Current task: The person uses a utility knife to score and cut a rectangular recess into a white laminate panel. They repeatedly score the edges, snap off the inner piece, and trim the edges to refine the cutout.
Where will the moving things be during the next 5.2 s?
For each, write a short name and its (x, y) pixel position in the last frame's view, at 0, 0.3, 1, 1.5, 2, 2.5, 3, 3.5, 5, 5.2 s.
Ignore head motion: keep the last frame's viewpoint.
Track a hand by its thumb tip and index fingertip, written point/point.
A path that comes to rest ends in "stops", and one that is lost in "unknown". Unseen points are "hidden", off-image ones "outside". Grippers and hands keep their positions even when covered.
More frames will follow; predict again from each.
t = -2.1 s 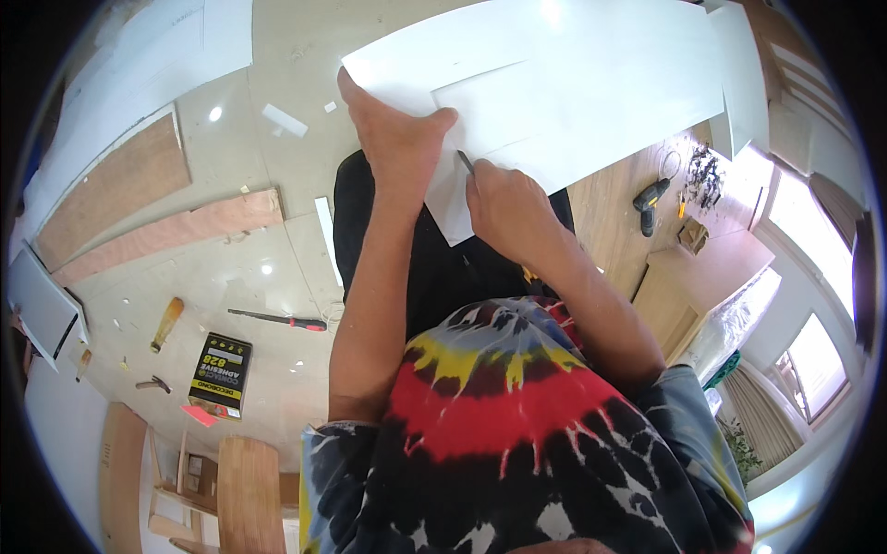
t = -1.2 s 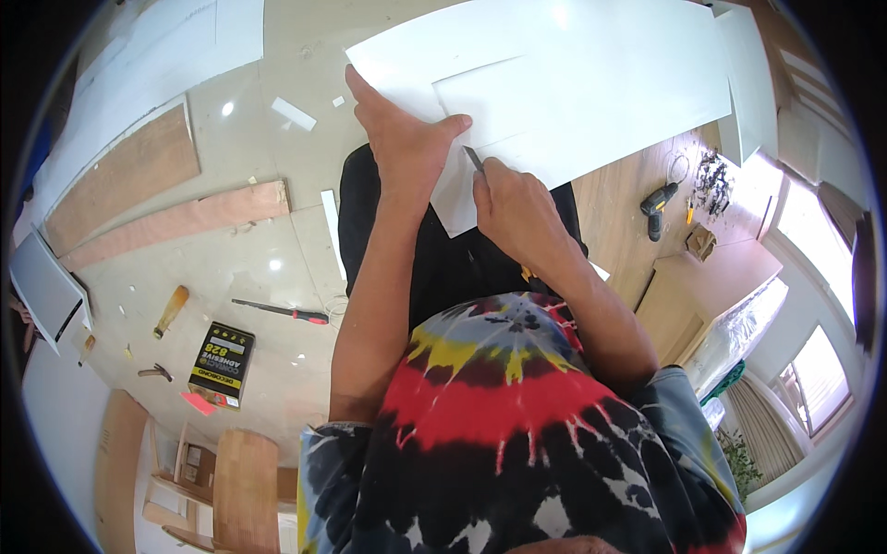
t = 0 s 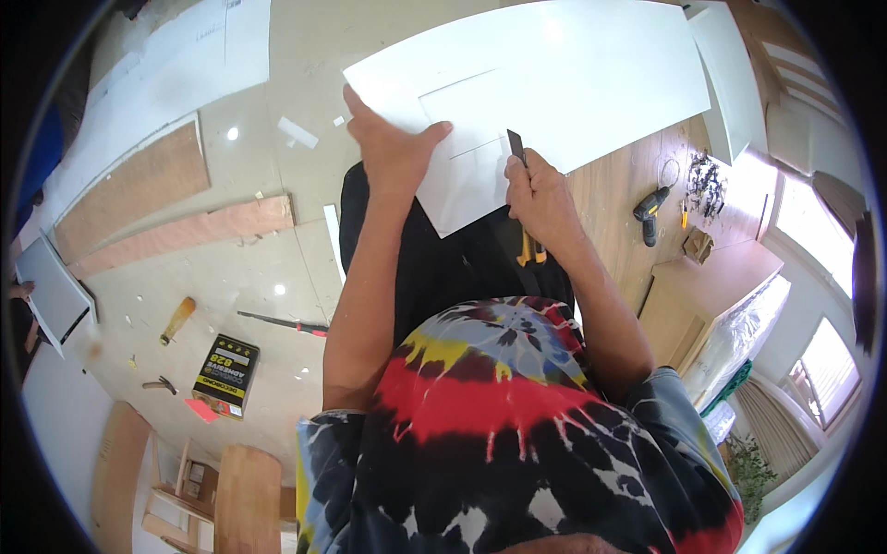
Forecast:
white laminate drawer panel: (541, 94) (543, 82) (522, 68) (514, 67) (504, 73) (515, 38) (515, 32) (515, 28) (486, 101) (468, 100)
yellow and black utility knife: (525, 197) (532, 185) (550, 199) (552, 196) (565, 185) (566, 209) (535, 204) (535, 207) (625, 249) (624, 246)
left hand: (445, 124)/(346, 87) (418, 145)/(384, 114) (420, 140)/(413, 129) (414, 133)/(392, 109) (377, 150)/(351, 155) (343, 84)/(334, 106) (360, 88)/(336, 68) (363, 85)/(343, 68) (362, 150)/(351, 152) (365, 164)/(349, 152)
right hand: (511, 165)/(519, 177) (523, 172)/(529, 170) (546, 181)/(542, 173) (552, 174)/(547, 166) (562, 159)/(557, 161) (563, 189)/(556, 184) (533, 194)/(520, 183) (528, 189)/(518, 185) (647, 217)/(633, 224) (646, 216)/(630, 224)

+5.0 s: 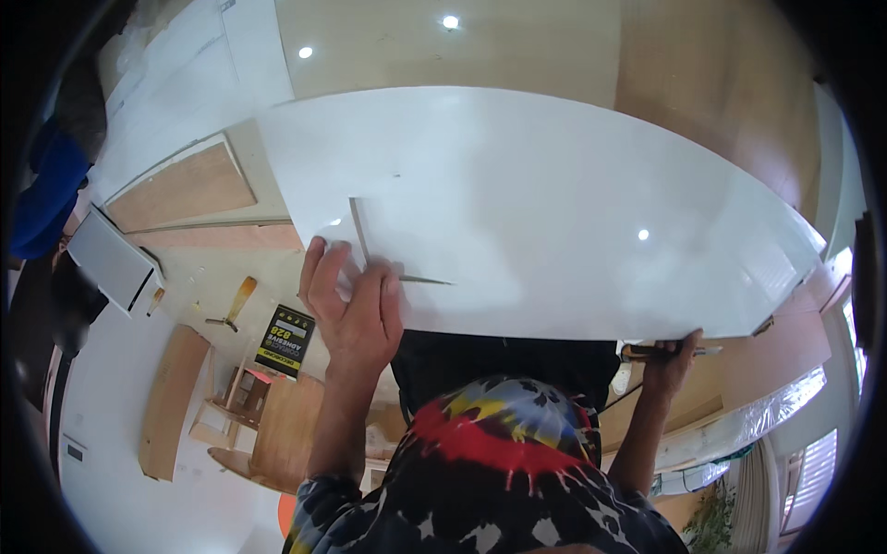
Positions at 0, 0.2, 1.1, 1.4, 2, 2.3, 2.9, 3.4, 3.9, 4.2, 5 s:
white laminate drawer panel: (554, 222) (531, 213) (504, 212) (519, 209) (577, 197) (600, 193) (633, 182) (633, 182) (643, 167) (654, 157) (616, 170)
yellow and black utility knife: (663, 353) (663, 349) (678, 383) (676, 351) (651, 300) (645, 272) (661, 246) (649, 245) (719, 277) (724, 258) (686, 368)
left hand: (391, 283)/(381, 272) (395, 296)/(378, 279) (353, 300)/(326, 275) (385, 299)/(375, 283) (410, 260)/(384, 241) (414, 180)/(395, 147) (402, 96)/(421, 71) (374, 83)/(387, 81) (333, 175)/(292, 168) (324, 148)/(301, 138) (506, 73)/(483, 32)
right hand: (699, 331)/(683, 330) (699, 330)/(681, 326) (709, 361)/(698, 360) (699, 342)/(692, 327) (669, 279)/(659, 264) (679, 244)/(661, 232) (684, 223)/(667, 213) (674, 221)/(656, 214) (746, 261)/(743, 267) (746, 244)/(741, 248) (719, 356)/(710, 342)

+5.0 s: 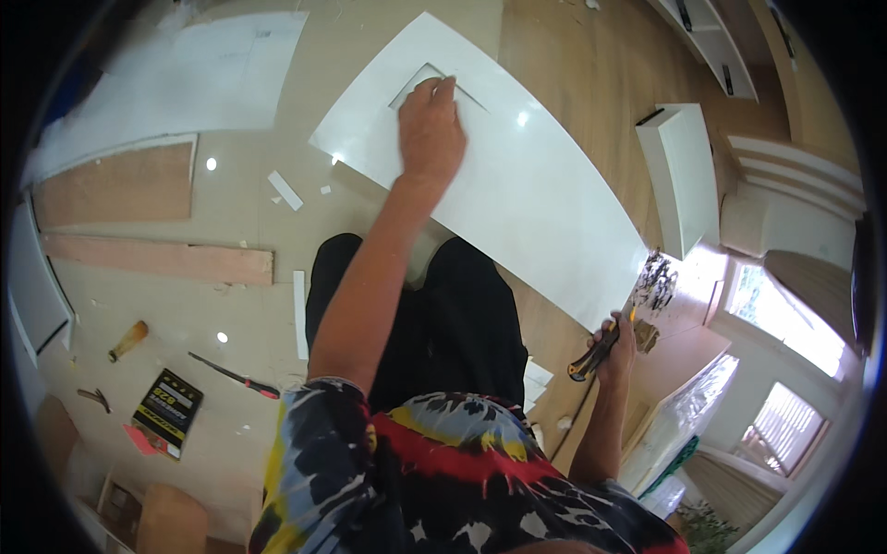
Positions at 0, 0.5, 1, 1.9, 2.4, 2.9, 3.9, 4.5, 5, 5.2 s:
white laminate drawer panel: (506, 173) (483, 172) (484, 167) (489, 168) (485, 171) (484, 171) (490, 176) (499, 172) stops
yellow and black utility knife: (601, 346) (562, 124) (500, 74) (491, 69) (510, 84) (486, 72) stops
left hand: (455, 102)/(449, 82) (471, 130)/(458, 99) (477, 134)/(463, 106) (478, 125)/(459, 110) stops
right hand: (623, 318)/(611, 315) (547, 99)/(546, 113) (483, 73)/(484, 66) (473, 67)/(474, 63) (480, 70)/(480, 66) (470, 71)/(482, 69) stops

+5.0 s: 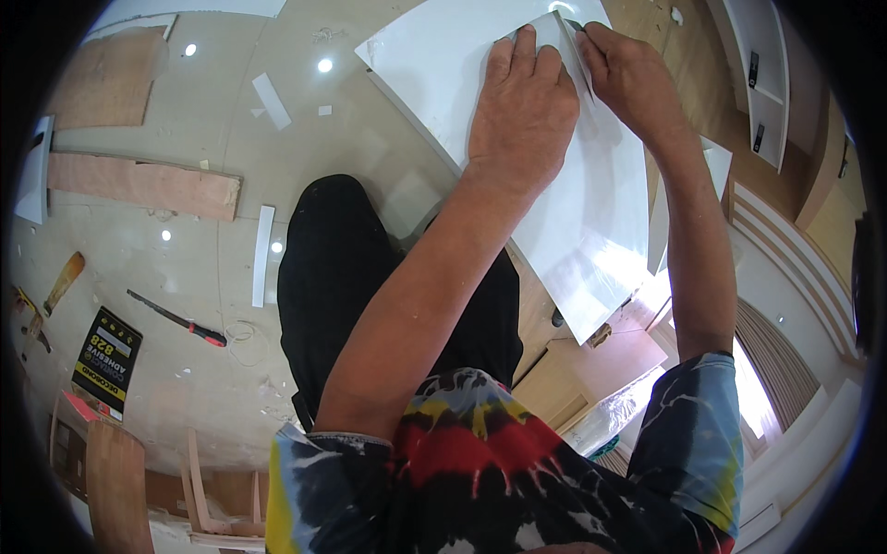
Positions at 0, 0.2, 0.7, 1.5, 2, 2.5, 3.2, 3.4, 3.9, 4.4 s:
yellow and black utility knife: (593, 44) (591, 42) (591, 44) (579, 34) (599, 76) (608, 78) (605, 75) (589, 36) (582, 34) (607, 82)
left hand: (559, 100)/(547, 73) (559, 101)/(546, 73) (559, 99)/(547, 72) (555, 97)/(546, 72) (560, 90)/(546, 55) (546, 94)/(543, 62) (564, 91)/(549, 54) stops

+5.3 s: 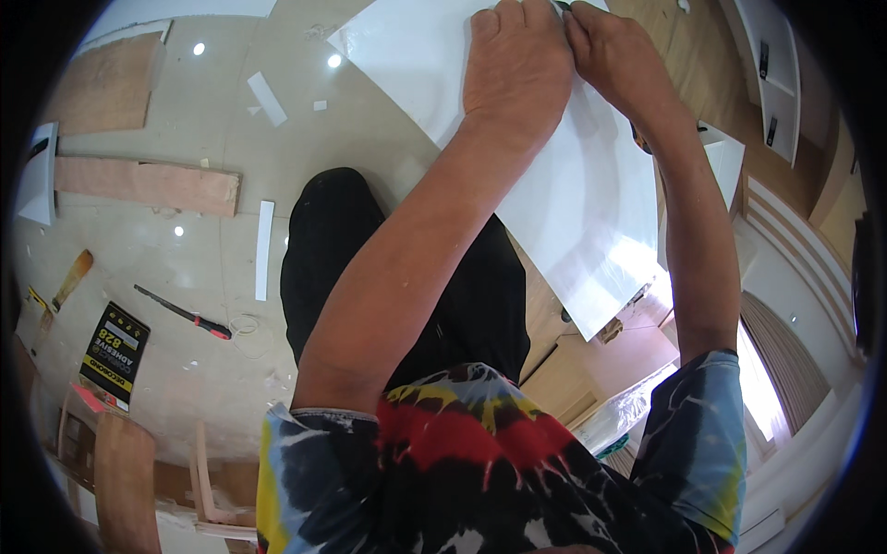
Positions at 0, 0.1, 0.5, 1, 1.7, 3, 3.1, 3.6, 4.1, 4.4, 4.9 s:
white laminate drawer panel: (561, 155) (559, 155) (561, 157) (565, 153) (557, 154) (566, 133) stops
yellow and black utility knife: (603, 66) (598, 66) (601, 66) (579, 27) (600, 62) (492, 341) (465, 350) (465, 371) (452, 369) (451, 369) (528, 316)
left hand: (548, 43)/(538, 11) (548, 41)/(538, 4) (548, 42)/(539, 8) (549, 50)/(537, 23) (541, 43)/(529, 35) (391, 296)/(389, 270) (389, 309)/(387, 286) (396, 318)/(395, 297) (394, 299)/(392, 278) (399, 300)/(397, 279) (470, 272)/(468, 244)
right hand: (568, 20)/(579, 32) (568, 21)/(579, 33) (569, 27)/(577, 33) (562, 25)/(569, 24) (569, 12)/(580, 24) (524, 400)/(519, 360) (499, 402)/(497, 364) (499, 427)/(484, 403) (479, 438)/(481, 395) (473, 439)/(479, 397) (560, 353)/(537, 336)

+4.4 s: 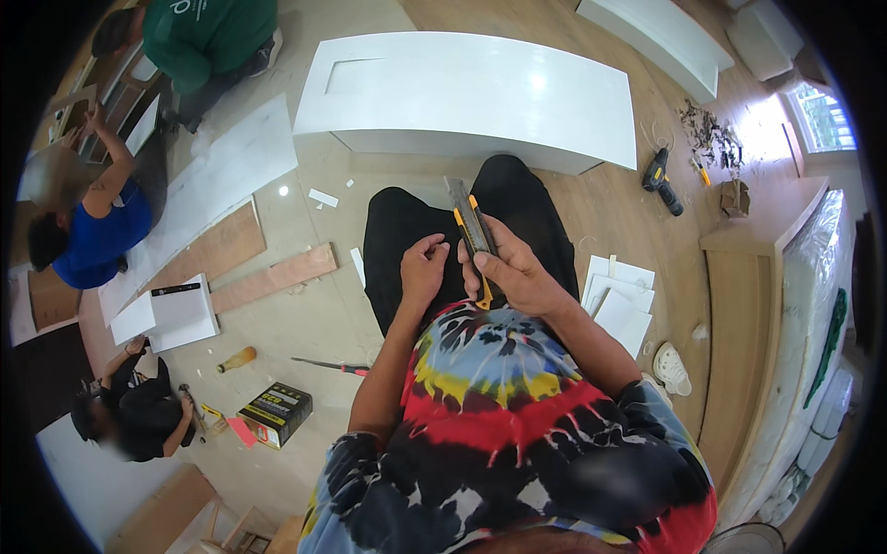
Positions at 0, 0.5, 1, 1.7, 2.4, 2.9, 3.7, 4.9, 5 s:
white laminate drawer panel: (474, 86) (474, 86) (451, 129) (465, 129) (469, 87) stops
yellow and black utility knife: (473, 242) (501, 167) (408, 66) (427, 59) (409, 137) (411, 205) stops
brown sanding block: hidden hidden hidden hidden hidden hidden hidden (595, 116) (554, 83)
left hand: (445, 245)/(442, 237) (425, 170)/(417, 161) (362, 93)/(349, 86) (378, 94)/(367, 86) (347, 221)/(334, 224) (553, 374)/(554, 374) (428, 394)/(431, 397) (379, 172)/(360, 170) (361, 131)/(341, 128)
right hand: (477, 255)/(459, 218) (486, 143)/(482, 158) (386, 59)/(398, 67) (400, 66)/(415, 62) (393, 137)/(391, 139) (432, 166)/(426, 159) (623, 251)/(619, 252) (591, 135)/(593, 97) (558, 97)/(547, 65)

